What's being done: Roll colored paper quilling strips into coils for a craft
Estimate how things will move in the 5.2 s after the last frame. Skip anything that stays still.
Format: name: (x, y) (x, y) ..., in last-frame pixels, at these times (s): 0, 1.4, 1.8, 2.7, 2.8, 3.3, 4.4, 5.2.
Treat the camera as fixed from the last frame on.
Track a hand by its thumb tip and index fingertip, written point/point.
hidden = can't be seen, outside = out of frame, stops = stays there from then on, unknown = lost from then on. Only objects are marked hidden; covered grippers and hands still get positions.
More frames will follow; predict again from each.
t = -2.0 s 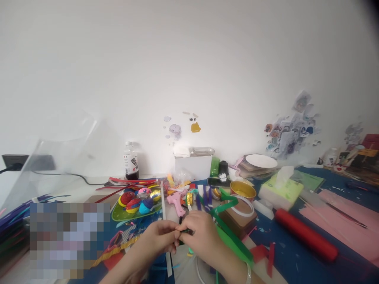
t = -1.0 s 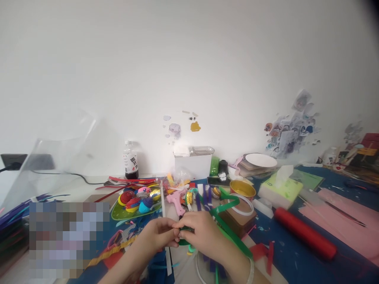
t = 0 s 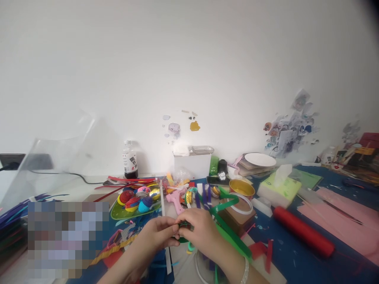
left hand: (184, 224)/(183, 228) (184, 232)/(181, 234) (186, 231)/(183, 233) (185, 227)/(182, 231) (183, 225)/(180, 229) (185, 227)/(181, 234) (188, 232)/(184, 236) (186, 229)/(183, 234)
right hand: (180, 226)/(175, 226) (179, 232)/(173, 233) (179, 232)/(175, 231) (179, 231)/(176, 228) (178, 231)/(170, 227) (179, 231)/(173, 227) (177, 233)/(179, 233) (178, 227)/(178, 230)

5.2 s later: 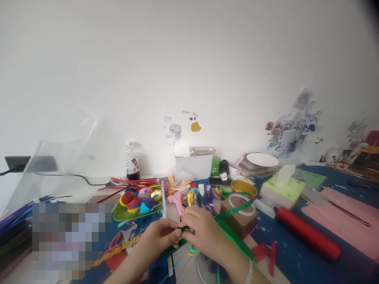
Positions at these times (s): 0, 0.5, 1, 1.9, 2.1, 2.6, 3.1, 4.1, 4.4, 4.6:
green paper quilling strip: (185, 230) (188, 229) (186, 229) (183, 225) (177, 217) (186, 232) (184, 233) (187, 230) (185, 232) (184, 233)
left hand: (187, 231)/(184, 235) (189, 234)/(186, 234) (187, 229)/(185, 234) (183, 221)/(181, 233) (175, 212)/(175, 225) (184, 236)/(181, 242) (187, 235)/(182, 242) (187, 227)/(185, 234) (186, 232)/(184, 235) (183, 229)/(182, 231)
right hand: (180, 229)/(179, 231) (181, 235)/(178, 231) (183, 232)/(178, 230) (182, 230)/(171, 220) (182, 223)/(174, 206) (178, 239)/(174, 232) (178, 237)/(173, 235) (180, 234)/(173, 229) (179, 239)/(171, 227) (180, 237)/(169, 222)

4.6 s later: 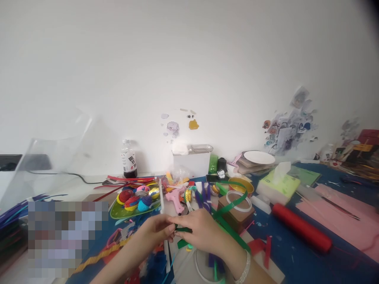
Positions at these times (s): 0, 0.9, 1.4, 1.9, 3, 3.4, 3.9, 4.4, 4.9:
left hand: (181, 226)/(180, 228) (179, 225)/(179, 228) (183, 230)/(181, 235) (183, 221)/(181, 229) (180, 220)/(177, 226) (184, 225)/(181, 235) (184, 227)/(179, 234) (187, 225)/(185, 231) (187, 233)/(184, 236)
right hand: (178, 233)/(167, 220) (178, 232)/(167, 221) (179, 234)/(170, 225) (179, 230)/(172, 218) (179, 228)/(169, 214) (177, 230)/(176, 224) (177, 231)/(174, 226) (178, 230)/(179, 224) (177, 236)/(177, 229)

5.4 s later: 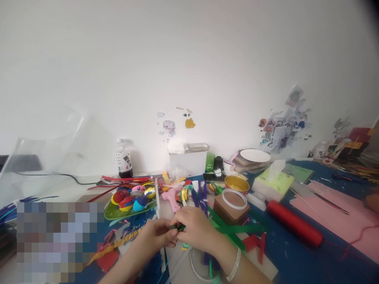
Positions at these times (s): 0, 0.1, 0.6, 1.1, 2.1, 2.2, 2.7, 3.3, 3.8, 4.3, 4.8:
left hand: (181, 231)/(178, 234) (180, 230)/(176, 234) (178, 232)/(175, 237) (178, 234)/(173, 239) (178, 232)/(172, 239) (179, 231)/(172, 239) (178, 232)/(173, 239) (180, 230)/(173, 238) (178, 229)/(170, 239) (180, 227)/(174, 239) (178, 227)/(172, 237)

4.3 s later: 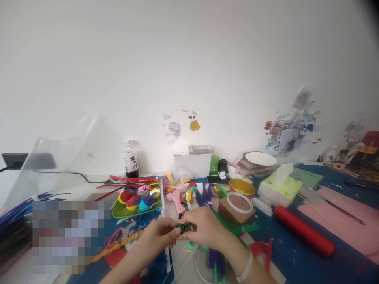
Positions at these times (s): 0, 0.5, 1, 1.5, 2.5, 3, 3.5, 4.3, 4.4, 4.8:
green paper quilling strip: (185, 227) (184, 228) (183, 228) (182, 227) (182, 226) (181, 226) (180, 227) (177, 231) stops
left hand: (186, 228)/(180, 239) (184, 227)/(178, 237) (185, 228)/(178, 238) (185, 227)/(178, 237) (186, 229)/(181, 236) (184, 228)/(177, 240) (182, 229)/(177, 238) (182, 234)/(175, 242) (181, 234)/(174, 243) (183, 231)/(177, 240)
right hand: (178, 239)/(179, 229) (178, 238)/(171, 224) (178, 237)/(177, 225) (178, 233)/(175, 225) (178, 231)/(174, 225) (181, 231)/(179, 225) (181, 231)/(175, 223) (176, 240)/(173, 229) (177, 238)/(173, 230) (174, 238)/(172, 227)

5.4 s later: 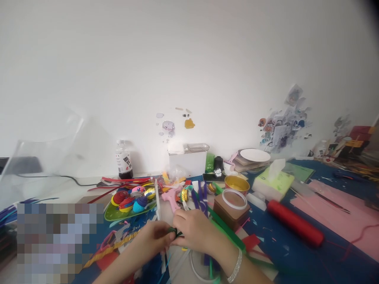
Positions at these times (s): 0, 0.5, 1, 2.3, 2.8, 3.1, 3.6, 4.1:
right hand: (169, 245)/(176, 230) (169, 245)/(173, 230) (168, 247)/(171, 231) (169, 243)/(169, 226) (171, 242)/(172, 224) (169, 246)/(176, 228) (172, 242)/(172, 228) (172, 241)/(166, 228)

